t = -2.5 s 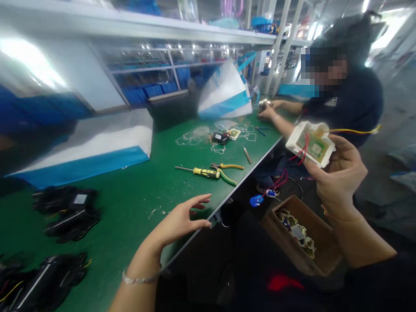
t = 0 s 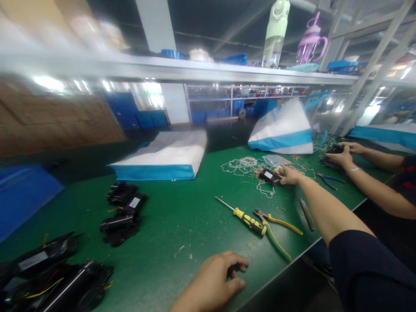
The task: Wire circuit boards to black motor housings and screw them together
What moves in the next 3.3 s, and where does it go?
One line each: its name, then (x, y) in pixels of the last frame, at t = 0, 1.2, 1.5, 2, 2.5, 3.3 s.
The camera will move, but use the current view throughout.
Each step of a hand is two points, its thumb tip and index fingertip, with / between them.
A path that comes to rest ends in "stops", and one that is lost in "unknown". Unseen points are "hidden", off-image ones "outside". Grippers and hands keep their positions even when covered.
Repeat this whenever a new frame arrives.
green circuit board in white casing: (280, 172) (243, 187) (217, 228) (229, 235) (229, 244) (228, 244)
black motor housing with blue battery: (269, 177) (208, 238) (206, 303) (192, 273) (203, 263) (198, 271)
left hand: (243, 288)/(251, 267) (215, 245)/(197, 212) (213, 284)/(213, 259) (187, 264)/(194, 256) (207, 277)/(203, 258) (207, 302)/(202, 256)
right hand: (281, 181)/(281, 166) (246, 200)/(235, 170) (221, 244)/(210, 208) (226, 254)/(229, 221) (227, 255)/(239, 220) unknown

